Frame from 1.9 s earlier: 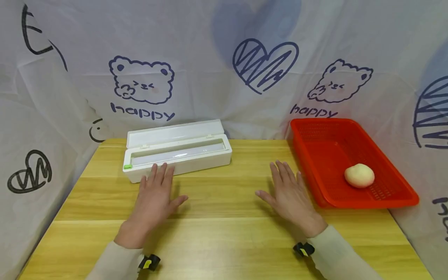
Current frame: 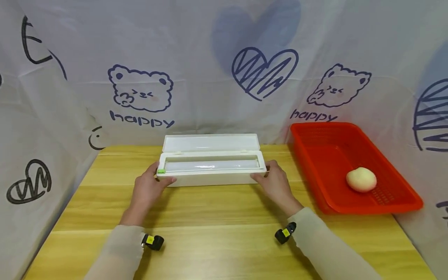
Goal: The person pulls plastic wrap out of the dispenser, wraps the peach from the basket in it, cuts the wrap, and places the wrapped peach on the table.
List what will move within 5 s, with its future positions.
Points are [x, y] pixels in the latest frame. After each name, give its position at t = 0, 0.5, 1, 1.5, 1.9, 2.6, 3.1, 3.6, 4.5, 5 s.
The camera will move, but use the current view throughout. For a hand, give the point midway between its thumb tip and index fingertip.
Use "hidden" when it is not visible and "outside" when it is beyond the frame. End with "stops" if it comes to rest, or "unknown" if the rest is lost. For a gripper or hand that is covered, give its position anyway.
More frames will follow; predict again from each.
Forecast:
white plastic wrap dispenser: [211, 163] [230, 156] stops
left hand: [169, 167] [186, 158] [188, 156] [187, 157] [188, 157] [186, 152] [191, 154] [192, 154] [192, 156] [190, 149]
right hand: [255, 168] [270, 163] [270, 159] [270, 159] [270, 159] [273, 156] [267, 153] [268, 150] [269, 147] [270, 145]

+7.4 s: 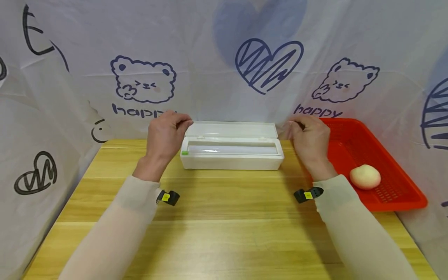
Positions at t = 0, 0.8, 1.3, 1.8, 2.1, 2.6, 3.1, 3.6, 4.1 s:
clear plastic wrap sheet: [237, 135] [238, 131] [240, 130] [243, 132] [243, 132] [246, 150] [242, 204] [238, 214] [237, 216]
left hand: [192, 123] [186, 116] [182, 116] [175, 119] [170, 119] [163, 152] [165, 272] outside outside
right hand: [287, 121] [302, 110] [313, 108] [327, 110] [333, 108] [349, 131] [347, 248] outside outside

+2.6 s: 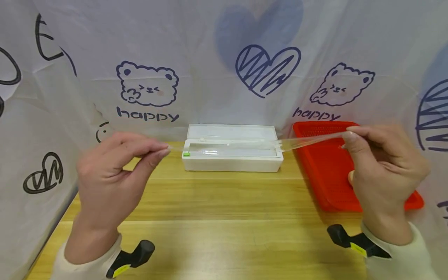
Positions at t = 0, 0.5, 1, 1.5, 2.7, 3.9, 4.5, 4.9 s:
clear plastic wrap sheet: [245, 149] [242, 201] [238, 213] [237, 215] [237, 215] [236, 220] stops
left hand: [167, 150] [169, 263] outside outside [190, 279] [202, 231] [202, 224] [202, 222]
right hand: [342, 131] [342, 243] outside outside outside [265, 221] [264, 217] [265, 215]

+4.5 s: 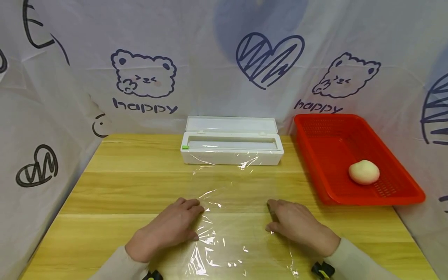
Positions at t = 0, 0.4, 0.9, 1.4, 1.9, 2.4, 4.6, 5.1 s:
right hand: [264, 211] [265, 210] [265, 208] [265, 208] [267, 204] [279, 180] unknown

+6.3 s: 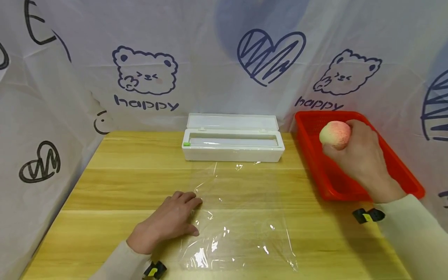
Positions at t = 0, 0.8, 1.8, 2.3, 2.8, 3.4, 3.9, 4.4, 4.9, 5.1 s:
clear plastic wrap sheet: [237, 210] [237, 210] [237, 210] [236, 208] [235, 208] [235, 204] [235, 199] [235, 195] stops
peach: [335, 136] [252, 207] [238, 237] [236, 237] [235, 238] [236, 232] [236, 228] [237, 223] stops
left hand: [201, 212] [201, 212] [210, 263] [212, 255] [210, 250] [224, 235] [234, 221] [234, 214] [232, 210] [228, 206]
right hand: [328, 137] [246, 202] [234, 228] [235, 242] [235, 236] [238, 227] [238, 222] [239, 216] [237, 211] [238, 209]

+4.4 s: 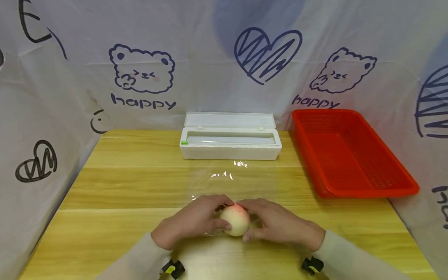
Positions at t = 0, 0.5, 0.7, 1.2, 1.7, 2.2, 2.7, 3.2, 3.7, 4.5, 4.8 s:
clear plastic wrap sheet: [233, 193] [233, 191] [232, 191] [233, 190] [233, 189] [232, 186] [233, 184] [232, 180] [232, 173] stops
peach: [235, 220] [234, 217] [234, 217] [234, 216] [233, 216] [234, 216] [234, 210] [232, 204] [231, 198] [231, 194] [232, 192]
left hand: [232, 212] [230, 208] [226, 204] [208, 196] unknown
right hand: [237, 214] [235, 209] [236, 207] [235, 205] [234, 204] [234, 203] [248, 196] [266, 188] [232, 195] [231, 190] [232, 188]

